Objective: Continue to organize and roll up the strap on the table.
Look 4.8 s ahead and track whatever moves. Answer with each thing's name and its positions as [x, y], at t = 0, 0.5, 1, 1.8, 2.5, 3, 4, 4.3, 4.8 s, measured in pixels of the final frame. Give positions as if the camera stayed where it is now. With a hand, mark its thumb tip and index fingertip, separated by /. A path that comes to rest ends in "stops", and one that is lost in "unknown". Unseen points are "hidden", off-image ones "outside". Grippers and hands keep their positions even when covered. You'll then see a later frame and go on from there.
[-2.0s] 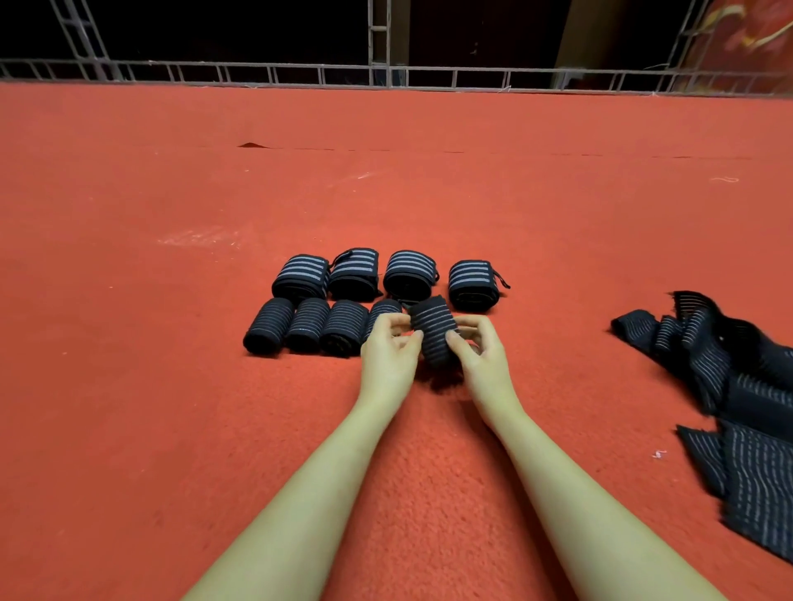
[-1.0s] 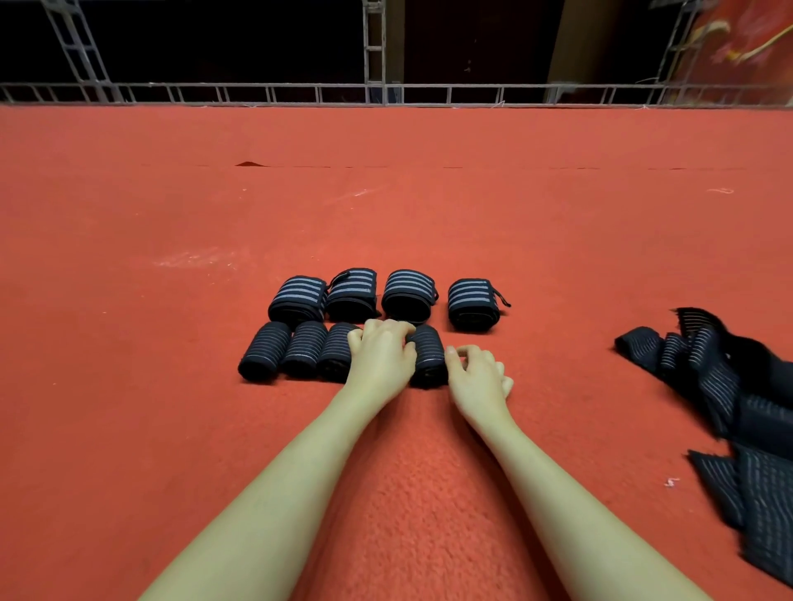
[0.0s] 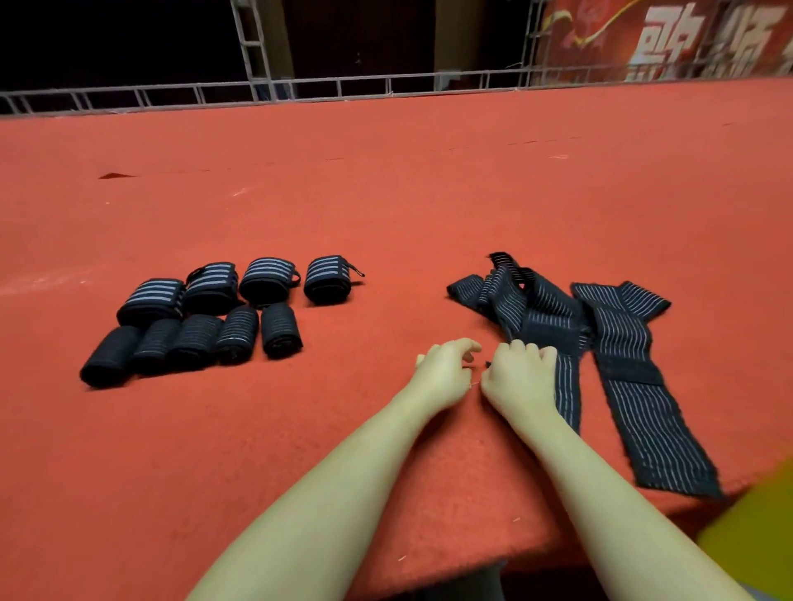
black pinstriped elastic strap: [465, 353] [427, 326] [330, 330] [275, 427] [335, 404] [356, 387] [218, 409] [216, 419] [232, 427]
black pinstriped elastic strap: hidden hidden [403, 327] [403, 327] [403, 327] [403, 327] [403, 327] [403, 327] [347, 354]
left hand: [462, 369]/[480, 347] [423, 327]/[426, 325] [275, 304]/[283, 300] [219, 379]/[245, 353] [312, 367]/[317, 344] [361, 374]/[350, 364] [198, 371]/[207, 344] [227, 358]/[222, 331] [222, 343]/[223, 344]
right hand: [493, 359]/[503, 350] [427, 320]/[430, 320] [373, 345]/[370, 343] [303, 374]/[307, 365] [371, 365]/[372, 377] [378, 381]/[387, 363] [260, 366]/[258, 372] [253, 345]/[250, 352] [357, 351]/[375, 336]

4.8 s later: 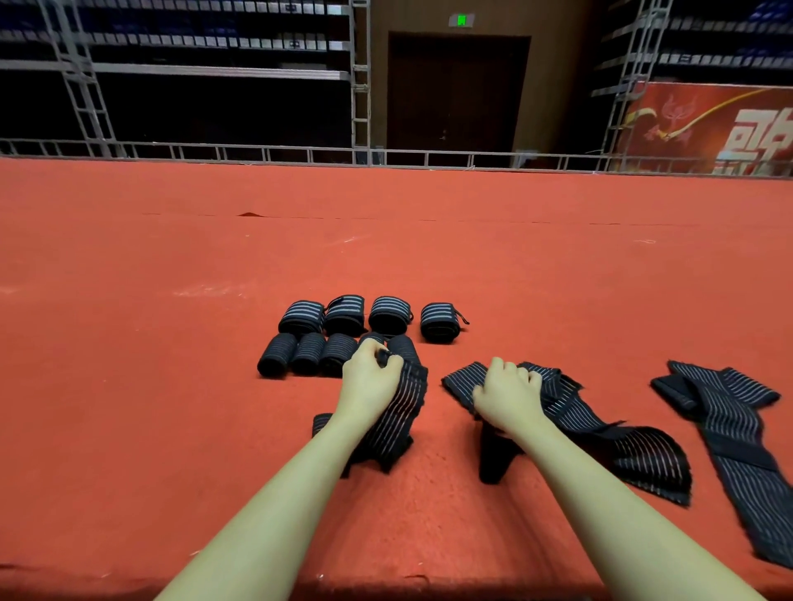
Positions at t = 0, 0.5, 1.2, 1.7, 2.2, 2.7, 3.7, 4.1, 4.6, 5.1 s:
black pinstriped elastic strap: [394, 421] [404, 420] [391, 412] [379, 408] [372, 439] [371, 448] [326, 446] [372, 438] [360, 417] [369, 380]
black pinstriped elastic strap: [471, 384] [475, 390] [447, 329] [398, 329] [411, 389] [419, 394] [411, 391] [401, 386] [400, 366] [416, 371]
left hand: [393, 354]/[391, 356] [411, 364]/[417, 360] [378, 354]/[400, 351] [388, 354]/[382, 330] [377, 375]/[375, 353] [374, 390]/[379, 387] [385, 395]/[383, 400] [371, 363]/[366, 362] [344, 340]/[359, 318] [366, 305]/[369, 295]
right hand: [481, 383]/[494, 374] [470, 393]/[499, 384] [450, 347]/[450, 329] [417, 355]/[390, 324] [420, 376]/[410, 347] [413, 410]/[410, 389] [406, 400]/[408, 385] [398, 387]/[411, 353] [395, 326]/[404, 325] [418, 297]/[410, 293]

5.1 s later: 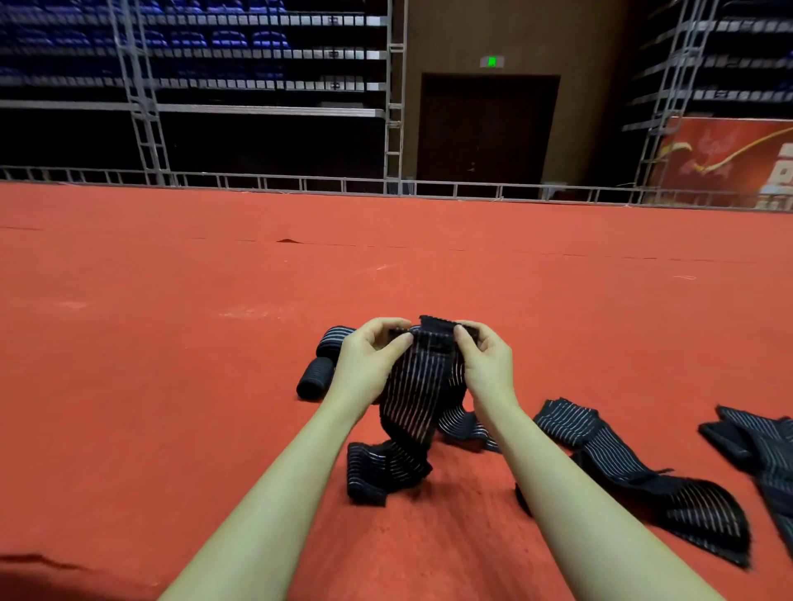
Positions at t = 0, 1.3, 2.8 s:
black pinstriped elastic strap: [409, 409] [411, 380] [433, 425]
black pinstriped elastic strap: [456, 403] [459, 399] [433, 372]
left hand: [409, 336]/[412, 326] [403, 279]/[400, 281] [401, 325]/[425, 334]
right hand: [458, 329]/[450, 325] [443, 291]/[422, 277] [444, 332]/[435, 332]

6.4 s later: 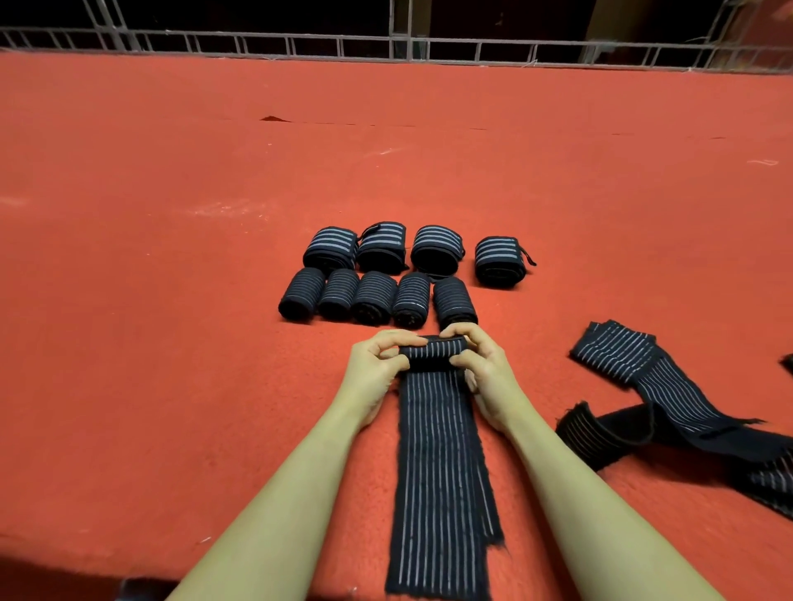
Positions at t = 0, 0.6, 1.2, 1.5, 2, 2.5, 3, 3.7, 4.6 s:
black pinstriped elastic strap: [436, 434] [435, 432] [431, 415] [433, 413] [433, 383] [433, 374] [425, 366] [419, 355] [489, 273]
black pinstriped elastic strap: [465, 434] [466, 432] [459, 409] [460, 408] [433, 353] [434, 353] [425, 356] [419, 355] [489, 273]
left hand: [406, 369]/[424, 346] [420, 346]/[420, 340] [416, 343]/[417, 338] [423, 344]/[419, 335] [414, 364]/[416, 359] [417, 340]/[415, 329] [408, 378]/[420, 348] [407, 356]/[392, 326] [481, 261]/[471, 251]
right hand: [450, 363]/[440, 342] [452, 354]/[448, 332] [437, 352]/[435, 337] [437, 350]/[437, 341] [429, 341]/[427, 335] [440, 361]/[432, 337] [434, 346]/[428, 341] [433, 352]/[424, 339] [486, 276]/[505, 256]

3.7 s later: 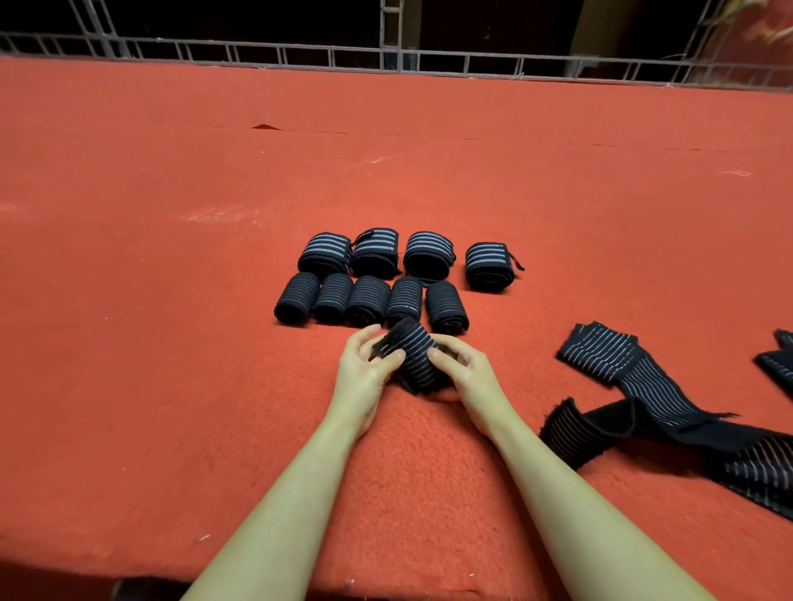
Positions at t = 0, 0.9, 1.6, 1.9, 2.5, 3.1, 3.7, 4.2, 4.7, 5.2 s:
black pinstriped elastic strap: [413, 356] [479, 276] [479, 304] stops
black pinstriped elastic strap: [413, 356] [479, 276] [479, 304] stops
black pinstriped elastic strap: [700, 440] [700, 440] [700, 440] [700, 440] [700, 440] [562, 393] [471, 361] [471, 434] [470, 412] [444, 366]
left hand: [401, 357]/[386, 328] [471, 264]/[462, 255] [471, 286]/[463, 282] [477, 278]/[474, 270] [498, 376]/[507, 346] [499, 363]/[502, 362] [436, 317]/[420, 313] [407, 366]/[431, 358] [484, 401]/[464, 384] [438, 362]/[433, 370]
right hand: [427, 353]/[417, 340] [477, 279]/[494, 260] [487, 297]/[487, 288] [496, 291]/[491, 287] [571, 368]/[549, 370] [556, 400]/[565, 394] [452, 315]/[449, 315] [489, 409]/[485, 394] [493, 384]/[503, 379] [488, 352]/[485, 353]

